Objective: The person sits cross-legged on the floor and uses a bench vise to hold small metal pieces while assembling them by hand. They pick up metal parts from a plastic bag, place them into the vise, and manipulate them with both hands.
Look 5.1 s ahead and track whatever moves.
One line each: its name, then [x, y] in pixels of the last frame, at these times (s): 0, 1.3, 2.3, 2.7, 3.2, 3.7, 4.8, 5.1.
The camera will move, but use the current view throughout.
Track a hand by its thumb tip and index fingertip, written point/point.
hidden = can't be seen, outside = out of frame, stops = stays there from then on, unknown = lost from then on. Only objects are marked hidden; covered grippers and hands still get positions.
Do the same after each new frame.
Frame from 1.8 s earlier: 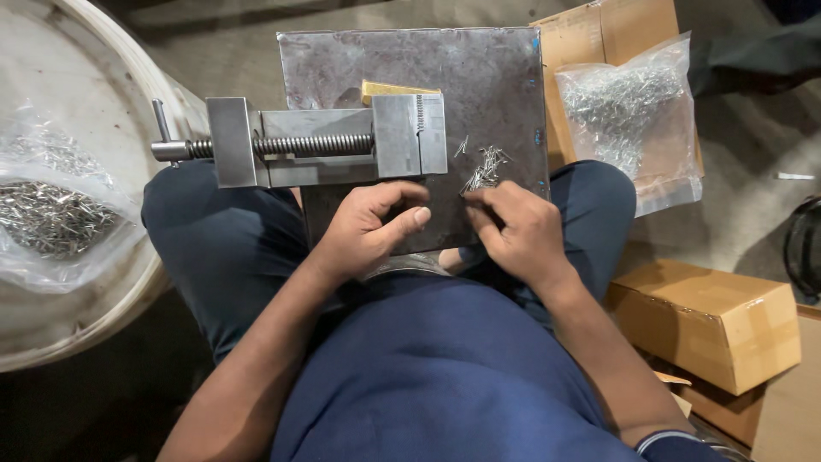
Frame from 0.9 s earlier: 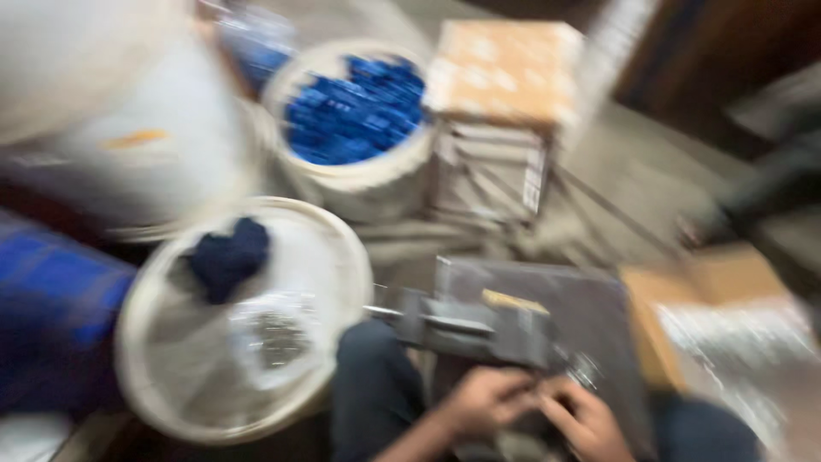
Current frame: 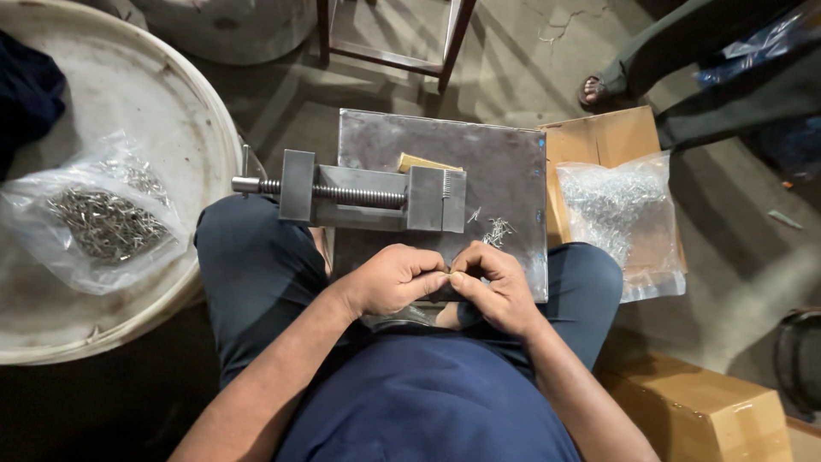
small metal pin: [449, 272] [451, 261] [449, 261] [459, 223] [453, 210] stops
small metal pin: hidden hidden hidden [444, 253] [443, 247] [445, 263] [449, 211] [449, 211]
left hand: [444, 281]/[443, 283] [446, 270]/[454, 273] [444, 268]/[453, 270] [439, 261]/[444, 267] [441, 257]/[446, 263] [441, 270]/[449, 275] [436, 268]/[444, 261] [434, 268]/[440, 259]
right hand: [456, 278]/[458, 276] [459, 267]/[462, 267] [457, 273]/[459, 265] [473, 231]/[477, 227] [469, 216]/[467, 202] [456, 264]/[459, 257] [486, 239]/[492, 203] [455, 284]/[469, 234]

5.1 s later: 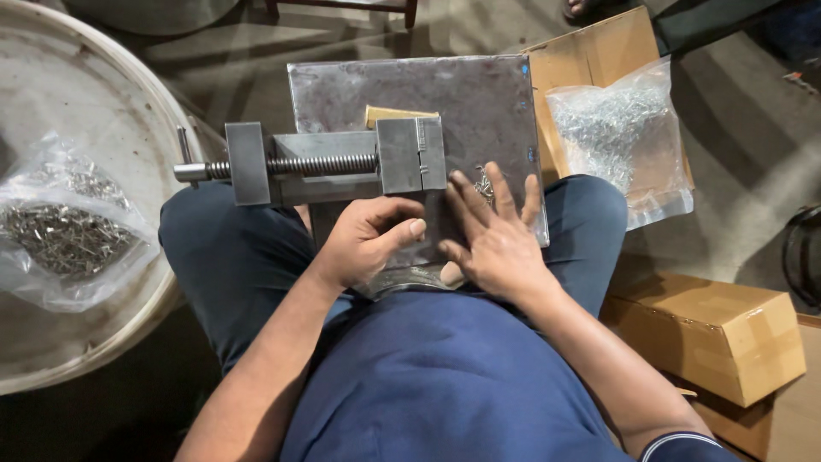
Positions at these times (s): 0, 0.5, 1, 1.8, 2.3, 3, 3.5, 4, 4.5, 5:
small metal pin: hidden [448, 196] [443, 224] [432, 154] [427, 161] [427, 161] [427, 161] [427, 161] hidden hidden
small metal pin: hidden hidden hidden hidden hidden [435, 213] [440, 214] [446, 181] [429, 157] [423, 161]
left hand: [420, 229]/[426, 219] [421, 229]/[427, 218] [439, 233]/[439, 228] [434, 222]/[442, 211] [428, 228]/[434, 216] [437, 227]/[441, 222] [440, 239]/[441, 223] [438, 226]/[439, 204] [435, 224]/[438, 204] [430, 231]/[430, 214]
right hand: [447, 241]/[455, 186] [458, 219]/[456, 206] [454, 224]/[450, 223] [444, 156]/[445, 148] [473, 174]/[475, 164] [443, 214]/[449, 211] [450, 217]/[454, 216] [461, 183]/[466, 177] [445, 164]/[444, 152] [519, 194]/[520, 183]

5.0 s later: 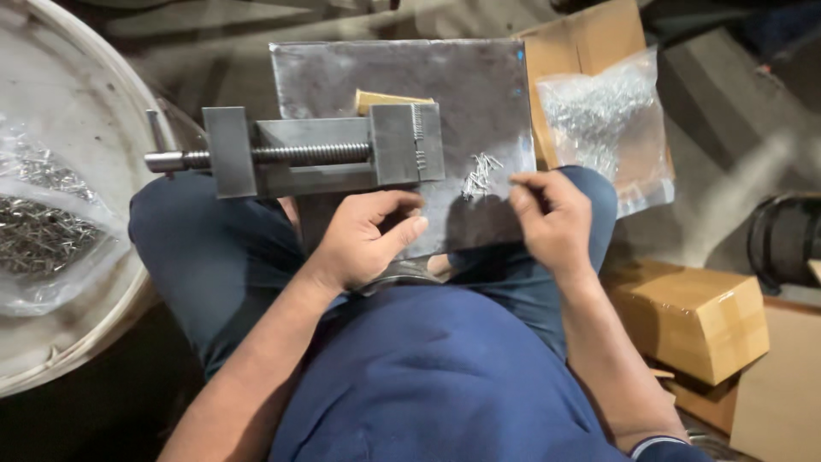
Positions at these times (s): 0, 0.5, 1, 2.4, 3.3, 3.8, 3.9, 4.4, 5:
small metal pin: hidden [449, 204] [449, 197] [442, 209] [432, 147] hidden hidden hidden hidden
small metal pin: hidden hidden hidden hidden hidden [432, 186] [432, 186] [432, 186] [425, 209]
left hand: [421, 226]/[421, 207] [417, 226]/[417, 208] [418, 226]/[421, 209] [435, 223]/[430, 220] [437, 221]/[436, 200] outside outside [404, 253]/[394, 243] [418, 237]/[411, 229]
right hand: [510, 187]/[512, 175] [461, 215]/[457, 201] [466, 214]/[461, 198] [448, 215]/[452, 206] [451, 158]/[450, 142] [498, 174]/[503, 164] [494, 173]/[500, 163] [471, 207]/[472, 196] [430, 204]/[435, 194]

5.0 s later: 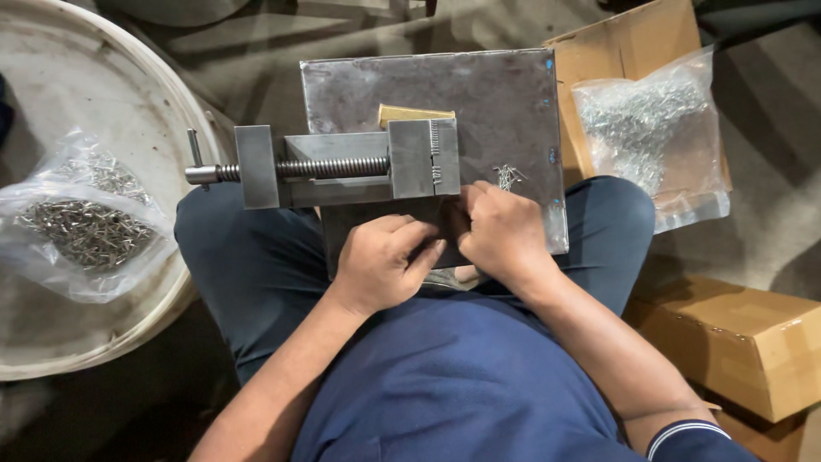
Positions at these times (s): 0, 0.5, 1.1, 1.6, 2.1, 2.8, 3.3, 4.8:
small metal pin: [449, 217] [444, 234] [464, 182] [450, 161] [447, 162] hidden hidden hidden
small metal pin: hidden hidden hidden hidden hidden [495, 213] [476, 218] [481, 210]
left hand: [441, 244]/[434, 236] [434, 251]/[434, 244] [446, 251]/[439, 237] [449, 251]/[441, 236] [449, 249]/[441, 234] [444, 251]/[438, 236] [443, 250]/[436, 237] [461, 245]/[453, 222]
right hand: [457, 211]/[461, 202] [457, 235]/[452, 232] [477, 183]/[482, 179] [463, 163]/[468, 156] [465, 166]/[463, 154] [499, 219]/[502, 206] [495, 217]/[497, 206] [494, 206]/[490, 208]

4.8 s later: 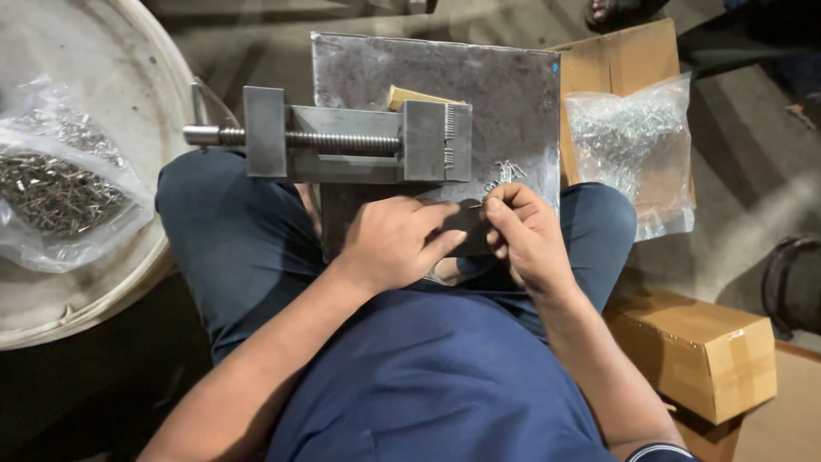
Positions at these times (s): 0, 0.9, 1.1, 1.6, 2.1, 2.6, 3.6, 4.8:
small metal pin: [476, 205] [461, 211] [474, 171] [459, 142] [455, 141] hidden hidden hidden
small metal pin: hidden hidden [478, 202] [478, 202] [478, 202] [478, 202] [450, 198] [452, 159]
left hand: [459, 237]/[452, 214] [459, 220]/[459, 218] [458, 213]/[462, 197] [461, 215]/[464, 192] [459, 216]/[462, 192] [452, 219]/[451, 210] [448, 215]/[448, 210] [456, 221]/[459, 196]
right hand: [490, 202]/[486, 204] [467, 216]/[468, 208] [484, 175]/[488, 171] [470, 147]/[473, 138] [480, 152]/[477, 136] [491, 233]/[491, 220] [460, 206]/[456, 204] [468, 165]/[465, 151]

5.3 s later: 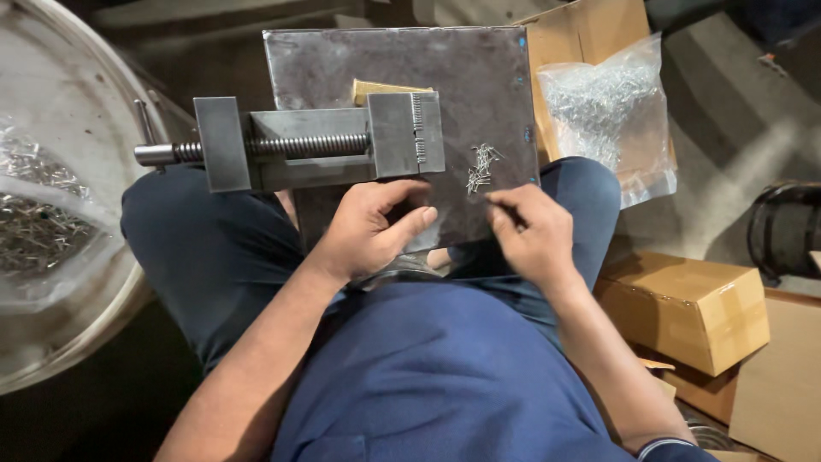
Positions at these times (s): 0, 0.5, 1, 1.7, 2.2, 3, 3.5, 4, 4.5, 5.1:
small metal pin: hidden hidden hidden hidden [442, 195] [440, 199] [442, 148] [435, 144] hidden hidden
right hand: [493, 204]/[493, 191] [462, 190]/[468, 178] [482, 200]/[482, 189] [467, 187]/[467, 183] [452, 182]/[450, 190] [449, 203]/[451, 194] [452, 151]/[458, 147] [441, 145]/[449, 141] [483, 171]/[487, 162] [463, 195]/[467, 187]

